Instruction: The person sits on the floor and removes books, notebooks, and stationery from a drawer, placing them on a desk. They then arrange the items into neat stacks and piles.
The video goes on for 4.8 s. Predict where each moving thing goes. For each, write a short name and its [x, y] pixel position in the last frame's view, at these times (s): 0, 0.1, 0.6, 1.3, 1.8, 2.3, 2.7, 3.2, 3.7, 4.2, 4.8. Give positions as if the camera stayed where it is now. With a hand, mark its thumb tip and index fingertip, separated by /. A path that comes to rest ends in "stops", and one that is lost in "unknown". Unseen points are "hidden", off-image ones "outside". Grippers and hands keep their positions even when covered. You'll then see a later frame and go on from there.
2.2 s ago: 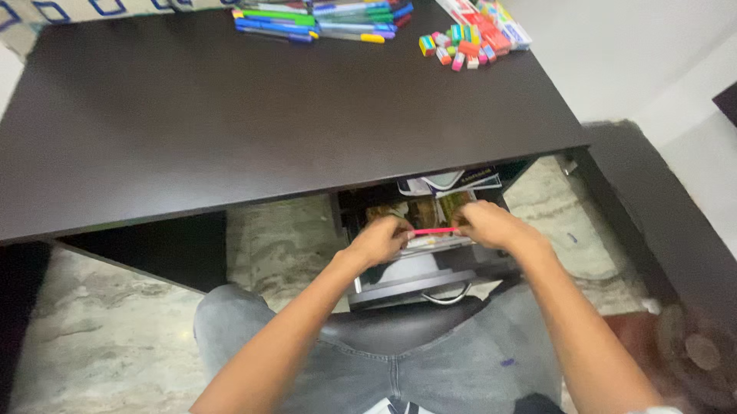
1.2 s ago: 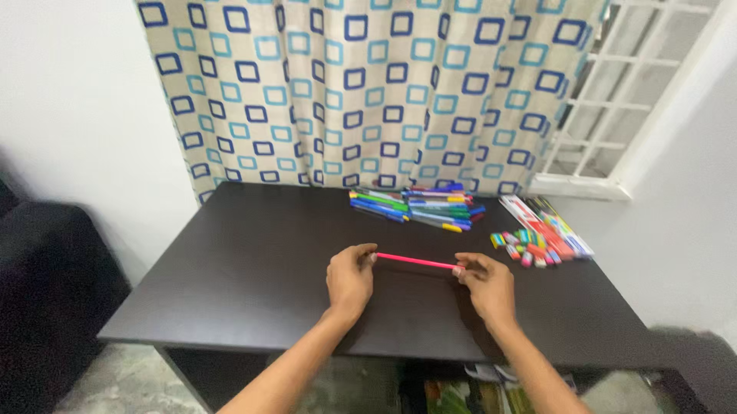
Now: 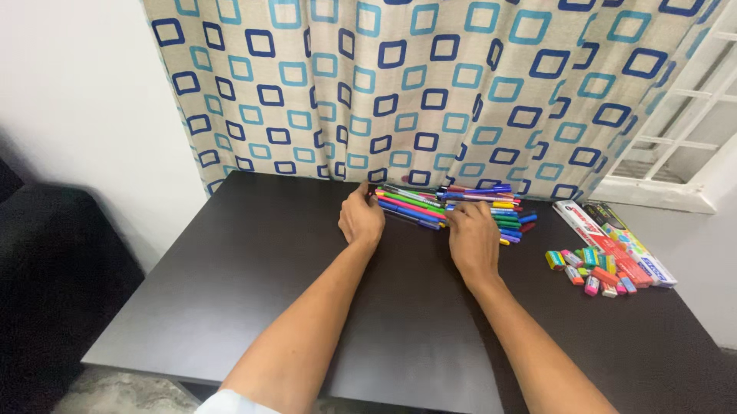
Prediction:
green picture-cover book: outside outside outside outside outside outside outside outside outside [417, 263] [264, 231]
left hand: [373, 197]/[365, 180] [373, 200]/[365, 179] [391, 225]/[389, 214] outside outside/[475, 404] outside/[475, 403] outside/[480, 395] outside outside [350, 328]/[360, 311] [203, 246]/[208, 241]
right hand: [450, 219]/[448, 214] [449, 218]/[448, 214] [454, 243]/[450, 239] outside outside/[547, 385] outside/[565, 406] outside/[571, 412] outside outside [484, 339]/[483, 323] [262, 284]/[278, 250]

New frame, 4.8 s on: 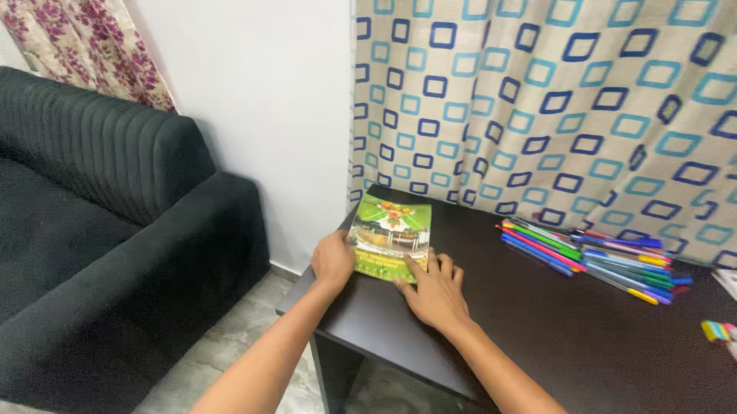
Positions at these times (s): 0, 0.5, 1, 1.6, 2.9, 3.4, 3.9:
green picture-cover book: [389, 236] [388, 221] [388, 218] [372, 212] stops
left hand: [346, 239]/[347, 235] [356, 222]/[346, 222] [378, 233]/[373, 228] [564, 328]/[557, 306] outside outside outside
right hand: [395, 282]/[408, 255] [385, 255]/[397, 237] [391, 272]/[409, 236] [515, 366]/[556, 298] outside outside outside

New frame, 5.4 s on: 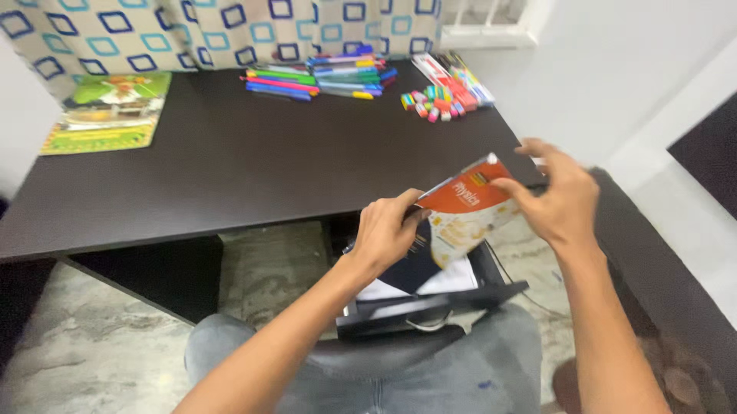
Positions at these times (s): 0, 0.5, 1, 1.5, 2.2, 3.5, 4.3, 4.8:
orange and navy Physics book: [449, 224] [295, 143] [185, 123] [178, 113] [170, 108] stops
white spiral notebook: [432, 279] [432, 279] [432, 279] [432, 279] [432, 279] [432, 279] [416, 257] [415, 257]
left hand: [427, 211]/[427, 200] [250, 118]/[243, 109] [149, 147]/[110, 118] [143, 130]/[118, 104] [237, 127]/[235, 120] [424, 267]/[421, 252] [390, 277]/[374, 229] [388, 263]/[368, 240]
right hand: [496, 179]/[524, 144] [343, 168]/[343, 142] [221, 128]/[231, 108] [200, 100]/[215, 89] [240, 121]/[240, 125] [459, 256]/[454, 240] [442, 274]/[433, 218] [453, 240]/[437, 225]

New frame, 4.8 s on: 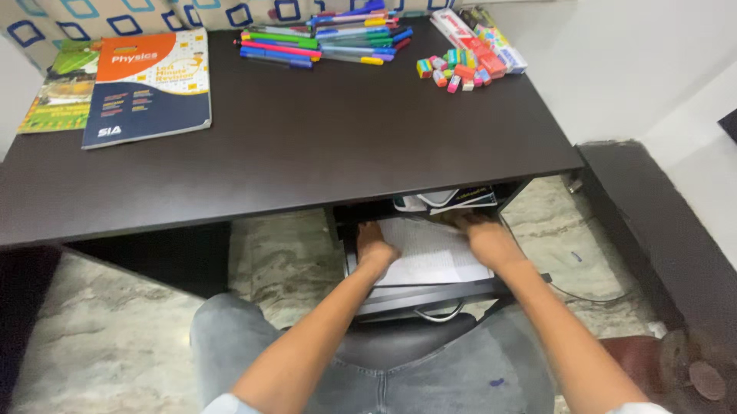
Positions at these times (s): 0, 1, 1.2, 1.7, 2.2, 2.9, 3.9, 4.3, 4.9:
white spiral notebook: [426, 250] [435, 265] [443, 260] [468, 224] [479, 177] [306, 149] [162, 122] [152, 92] [152, 89]
left hand: [397, 253]/[376, 227] [380, 239]/[392, 210] [421, 251]/[417, 216] [446, 213]/[436, 210] [428, 167]/[429, 176] [204, 135]/[180, 75] [116, 125]/[14, 100] [118, 126]/[29, 72] [108, 119]/[65, 113]
right hand: [469, 231]/[451, 214] [493, 242]/[481, 232] [496, 235]/[486, 222] [517, 208]/[543, 165] [534, 201]/[548, 171] [412, 132]/[368, 132] [223, 126]/[224, 98] [196, 95]/[214, 71] [144, 125]/[169, 102]

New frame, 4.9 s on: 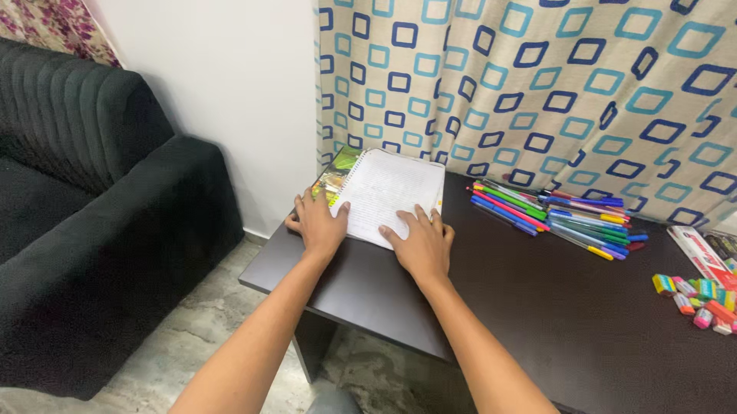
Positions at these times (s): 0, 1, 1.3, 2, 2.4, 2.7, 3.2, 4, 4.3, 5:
white spiral notebook: [389, 198] [365, 180] stops
left hand: [347, 207]/[322, 192] [565, 296]/[554, 279] [682, 376]/[675, 364] outside outside outside outside outside outside outside
right hand: [381, 229]/[400, 214] [557, 283]/[551, 280] [676, 367]/[661, 357] outside outside outside outside outside outside outside

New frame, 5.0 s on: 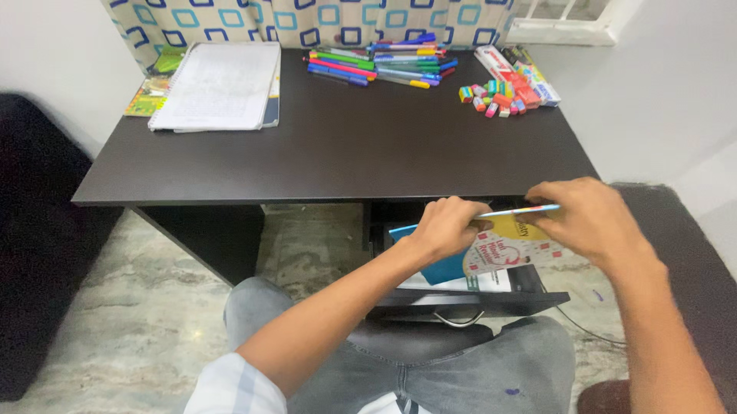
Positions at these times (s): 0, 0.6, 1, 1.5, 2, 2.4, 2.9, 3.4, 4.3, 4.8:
yellow and blue Chemistry book: [478, 244] [451, 107] [333, 107] [236, 88] [219, 85] stops
left hand: [488, 225]/[490, 216] [415, 89]/[420, 92] [305, 108]/[286, 97] [207, 101]/[179, 78] [193, 95]/[167, 74] [192, 97]/[189, 75] [280, 100]/[283, 96] [373, 124]/[376, 122] [443, 254]/[437, 242] [419, 278]/[405, 242]
right hand: [532, 218]/[533, 198] [510, 148]/[527, 108] [371, 126]/[374, 104] [272, 102]/[283, 86] [251, 75]/[264, 76] [257, 66]/[265, 86] [285, 82]/[285, 109] [379, 112]/[382, 133] [479, 256]/[473, 253] [450, 249]/[459, 221]

